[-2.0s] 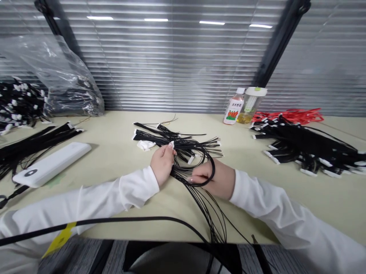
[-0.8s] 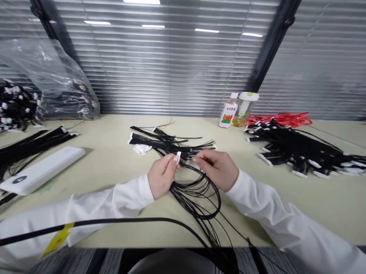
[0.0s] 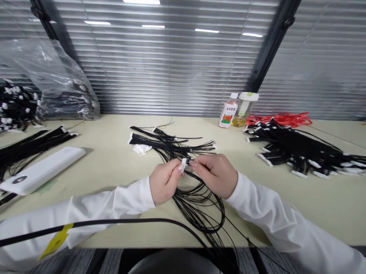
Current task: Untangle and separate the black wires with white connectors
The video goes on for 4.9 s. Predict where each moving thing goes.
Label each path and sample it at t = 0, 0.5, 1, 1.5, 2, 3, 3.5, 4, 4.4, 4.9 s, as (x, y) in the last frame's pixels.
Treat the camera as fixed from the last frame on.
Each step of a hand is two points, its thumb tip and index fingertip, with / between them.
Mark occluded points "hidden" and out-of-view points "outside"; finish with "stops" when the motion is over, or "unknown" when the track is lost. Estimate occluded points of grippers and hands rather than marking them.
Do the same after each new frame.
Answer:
looped black wire harness with white connectors: (198, 199) (197, 200) (195, 199) (190, 183) (183, 171) (190, 168) (188, 168) (190, 180) (191, 185) (191, 188)
left hand: (182, 167)/(183, 177) (182, 168)/(182, 177) (186, 165)/(185, 174) (172, 150)/(173, 162) (163, 145)/(166, 155) (168, 147)/(172, 160) (167, 145)/(170, 157) (171, 150)/(174, 161) (172, 151)/(174, 165) (174, 152)/(175, 166)
right hand: (193, 164)/(195, 175) (190, 165)/(196, 176) (190, 162)/(193, 172) (197, 162)/(198, 164) (197, 180)/(197, 187) (179, 177)/(171, 179) (205, 160)/(204, 163) (214, 145)/(208, 127) (197, 157)/(200, 165) (196, 160)/(196, 165)

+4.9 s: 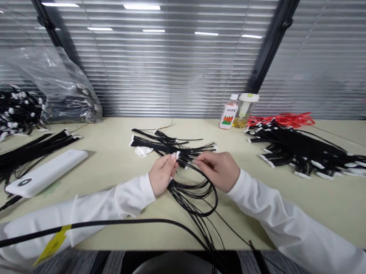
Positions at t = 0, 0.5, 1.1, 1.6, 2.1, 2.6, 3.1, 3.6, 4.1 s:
looped black wire harness with white connectors: (193, 190) (194, 194) (187, 178) (192, 188) (192, 190) (193, 191) (188, 177) (187, 177) (184, 174)
left hand: (175, 154)/(176, 168) (180, 158)/(179, 172) (170, 149)/(172, 162) (173, 150)/(174, 164) (175, 152)/(176, 164) (175, 153)/(177, 165) (170, 150)/(171, 162) (167, 149)/(170, 161) (164, 148)/(168, 158)
right hand: (197, 162)/(197, 167) (193, 165)/(194, 169) (189, 181)/(207, 190) (183, 186)/(192, 193) (187, 184)/(188, 191) (188, 187)/(189, 193) (224, 143)/(219, 136) (206, 183)/(215, 189) (199, 202)/(204, 203)

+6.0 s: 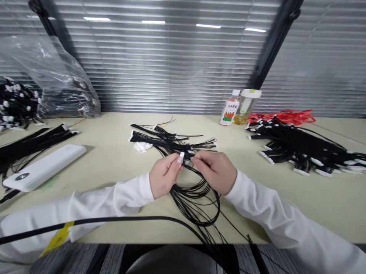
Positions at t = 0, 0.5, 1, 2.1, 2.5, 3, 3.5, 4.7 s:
looped black wire harness with white connectors: (196, 193) (188, 175) (185, 169) (188, 179) (194, 188) (195, 189) (194, 190) (188, 182)
left hand: (181, 160)/(181, 171) (168, 146)/(171, 158) (164, 144)/(168, 155) unknown
right hand: (193, 160)/(197, 169) (196, 165)/(208, 157) (184, 180)/(188, 187) (213, 145)/(208, 128) (198, 162)/(203, 168) (196, 162)/(200, 169) (196, 164)/(201, 171) (180, 184)/(189, 190)

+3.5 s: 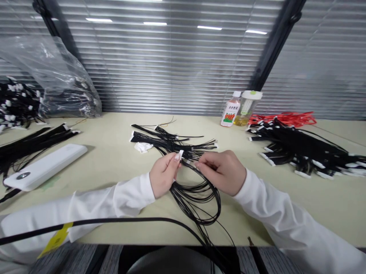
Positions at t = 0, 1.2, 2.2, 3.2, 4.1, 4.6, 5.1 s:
looped black wire harness with white connectors: (196, 191) (189, 183) (187, 180) (195, 188) (200, 196) (203, 198) (202, 189)
left hand: (179, 156)/(179, 170) (171, 148)/(173, 161) (172, 148)/(173, 161) (178, 155)/(180, 167) (184, 162)/(184, 174) (188, 164)/(186, 176) (182, 155)/(183, 167)
right hand: (197, 165)/(202, 172) (181, 185)/(190, 191) (196, 180)/(197, 186) (199, 158)/(204, 167) (192, 162)/(200, 173) (192, 162)/(196, 172) (202, 161)/(208, 170)

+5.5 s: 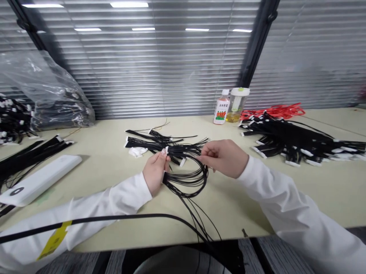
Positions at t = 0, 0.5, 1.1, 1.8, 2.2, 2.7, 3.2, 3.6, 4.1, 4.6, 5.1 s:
looped black wire harness with white connectors: (187, 177) (182, 165) (185, 166) (180, 172) (188, 188) (189, 193) (190, 197) (187, 184) (183, 180) (183, 179) (184, 171)
left hand: (166, 150)/(169, 161) (162, 149)/(166, 159) (163, 149)/(167, 159) (160, 150)/(164, 161) (170, 157)/(173, 170) (173, 159)/(175, 172) (177, 161)/(177, 174) (169, 153)/(172, 166) (165, 150)/(167, 161) stops
right hand: (197, 158)/(205, 163) (175, 178)/(168, 182) (176, 178)/(169, 183) (215, 129)/(211, 123) (189, 160)/(185, 158) (186, 164)/(189, 159) (188, 166)/(186, 161) (189, 167)/(197, 156) (176, 187)/(187, 193) (178, 182)/(187, 193) (212, 152)/(212, 152)

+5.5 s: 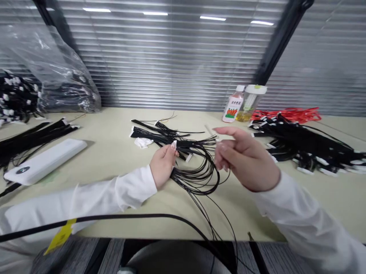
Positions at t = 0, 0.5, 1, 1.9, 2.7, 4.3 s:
looped black wire harness with white connectors: (196, 174) (199, 184) (200, 185) (201, 191) (192, 164) (192, 162)
left hand: (175, 143)/(177, 156) (181, 151)/(181, 165) (182, 152)/(182, 166) (188, 158)/(187, 171) (168, 141)/(172, 151) (169, 141)/(172, 152)
right hand: (218, 144)/(216, 134) (199, 160)/(206, 166) (200, 159)/(208, 169) (199, 163)/(201, 169) (209, 168)/(225, 173) (208, 164)/(212, 171)

